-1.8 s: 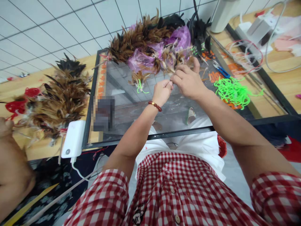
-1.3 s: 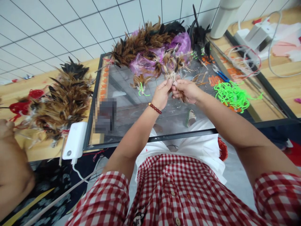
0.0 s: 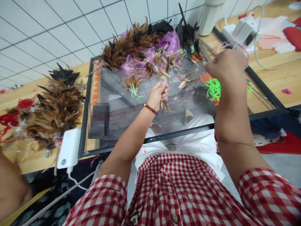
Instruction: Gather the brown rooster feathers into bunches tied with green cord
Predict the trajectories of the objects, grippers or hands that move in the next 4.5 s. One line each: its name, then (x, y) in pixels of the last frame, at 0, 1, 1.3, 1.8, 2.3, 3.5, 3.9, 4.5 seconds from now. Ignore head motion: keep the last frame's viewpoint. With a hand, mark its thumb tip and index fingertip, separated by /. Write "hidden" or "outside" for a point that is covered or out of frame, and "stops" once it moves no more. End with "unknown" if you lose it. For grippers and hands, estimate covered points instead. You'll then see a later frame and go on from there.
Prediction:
brown feather bunch: (164, 100) (165, 104) (167, 111) (162, 96) hidden (159, 94) (165, 96) (169, 101)
piece of green cord: hidden (177, 82) (177, 92) (168, 84) (164, 87) (159, 80) (167, 81) (171, 88)
left hand: (168, 78)/(166, 88) (171, 81)/(170, 90) (184, 95)/(179, 102) (166, 76)/(167, 85) unknown
right hand: (202, 67)/(210, 69) (176, 65)/(182, 67) (168, 77)/(173, 79) (164, 89)/(169, 89) (167, 93)/(167, 94) (161, 85)/(166, 85) (165, 78)/(172, 80) (164, 81)/(169, 83)

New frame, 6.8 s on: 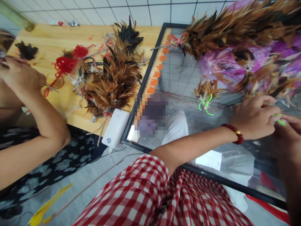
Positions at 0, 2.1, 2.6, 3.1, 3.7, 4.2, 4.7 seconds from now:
brown feather bunch: (273, 118) (270, 114) (268, 112) (264, 115) (252, 105) (268, 112) (269, 119)
piece of green cord: (280, 121) (278, 112) (279, 115) (284, 112) (271, 111) (289, 118) (286, 121)
left hand: (273, 113)/(278, 115) (277, 107)/(280, 105) (279, 105)/(276, 102) (273, 103)/(271, 97) (259, 92)/(264, 93) (276, 109)/(278, 116) (282, 109)/(284, 111)

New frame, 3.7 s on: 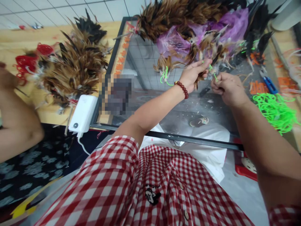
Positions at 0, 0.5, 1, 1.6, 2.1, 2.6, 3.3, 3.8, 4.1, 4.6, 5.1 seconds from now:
brown feather bunch: (203, 73) (212, 74) (214, 80) (223, 64) (220, 62) (218, 65) (227, 61) (223, 59) (221, 58) (221, 59) (218, 62)
piece of green cord: (213, 72) (225, 74) (223, 77) (223, 76) (222, 76) (216, 76) (217, 71) (217, 73) (215, 70) (217, 69) (215, 74)
left hand: (203, 60)/(208, 61) (217, 70)/(218, 74) (220, 69)/(221, 69) (221, 69)/(223, 75) (222, 72)/(217, 75) (219, 78)/(218, 80) (218, 70)/(221, 73) (217, 75)/(215, 74) (214, 71)/(213, 72) (215, 75)/(212, 73) (214, 75)/(216, 72)
right hand: (212, 83)/(220, 86) (228, 78)/(234, 78) (220, 82)/(224, 82) (226, 78)/(229, 78) (225, 76)/(226, 77) (218, 78)/(220, 83) (214, 75)/(217, 78) unknown

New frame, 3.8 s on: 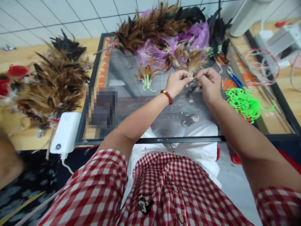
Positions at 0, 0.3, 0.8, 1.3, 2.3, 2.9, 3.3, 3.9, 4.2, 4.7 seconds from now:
brown feather bunch: (194, 64) (193, 63) (194, 64) (192, 66) (194, 68) (200, 65) (205, 67) (191, 64) (135, 63) (146, 74)
piece of green cord: (192, 76) (191, 74) (192, 73) (192, 78) (190, 78) (194, 77) (197, 79) (183, 76) (168, 78) (148, 81)
left hand: (192, 78)/(190, 78) (190, 75)/(188, 76) (191, 78)/(187, 77) (191, 78)/(191, 76) (190, 74)/(187, 76) (192, 70)/(188, 73) (196, 72)/(191, 78) (178, 75)/(177, 76) (141, 76)/(138, 73) (149, 82)/(144, 80)

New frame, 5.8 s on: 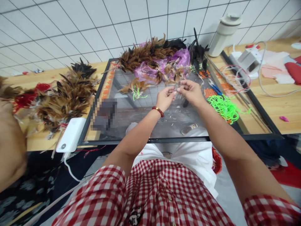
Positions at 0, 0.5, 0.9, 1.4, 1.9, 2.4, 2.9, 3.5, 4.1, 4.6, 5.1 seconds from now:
left hand: (176, 91)/(176, 89) (176, 90)/(174, 93) (177, 93)/(175, 95) (175, 91)/(174, 93) (176, 94)/(177, 97) (172, 89)/(173, 90) (172, 89)/(172, 90) (177, 93)/(178, 94) (183, 93)/(181, 97) (176, 86)/(176, 90) (176, 92)/(177, 95)
right hand: (174, 89)/(178, 85) (173, 92)/(176, 86) (183, 88)/(180, 86) (183, 92)/(179, 93) (178, 92)/(174, 92) (183, 90)/(180, 92) (181, 92)/(180, 93) (180, 91)/(176, 93) (177, 91)/(178, 93) (184, 94)/(183, 94) (181, 93)/(178, 94)

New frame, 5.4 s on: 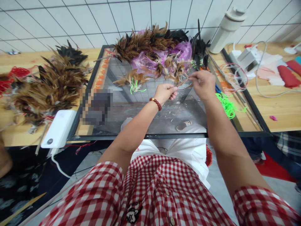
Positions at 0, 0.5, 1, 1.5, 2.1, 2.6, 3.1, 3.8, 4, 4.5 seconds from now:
brown feather bunch: (177, 80) (175, 76) (175, 76) (180, 80) (177, 75) (178, 78) (180, 79) (178, 77) (178, 78) (169, 74)
left hand: (177, 88)/(177, 91) (175, 83)/(175, 85) (176, 84)/(175, 86) (178, 85)/(176, 89) (177, 84)/(176, 88) (178, 88)/(178, 89) (180, 88)/(180, 91) (180, 86)/(177, 89) (178, 87)/(177, 91) (173, 82)/(174, 84)
right hand: (191, 78)/(188, 79) (189, 85)/(189, 86) (188, 70)/(188, 77) (182, 72)/(182, 79) (174, 82)/(178, 84) (177, 85)/(176, 86) (174, 82)/(176, 84) (173, 86)/(174, 85) (182, 77)/(182, 81) (190, 84)/(190, 86)

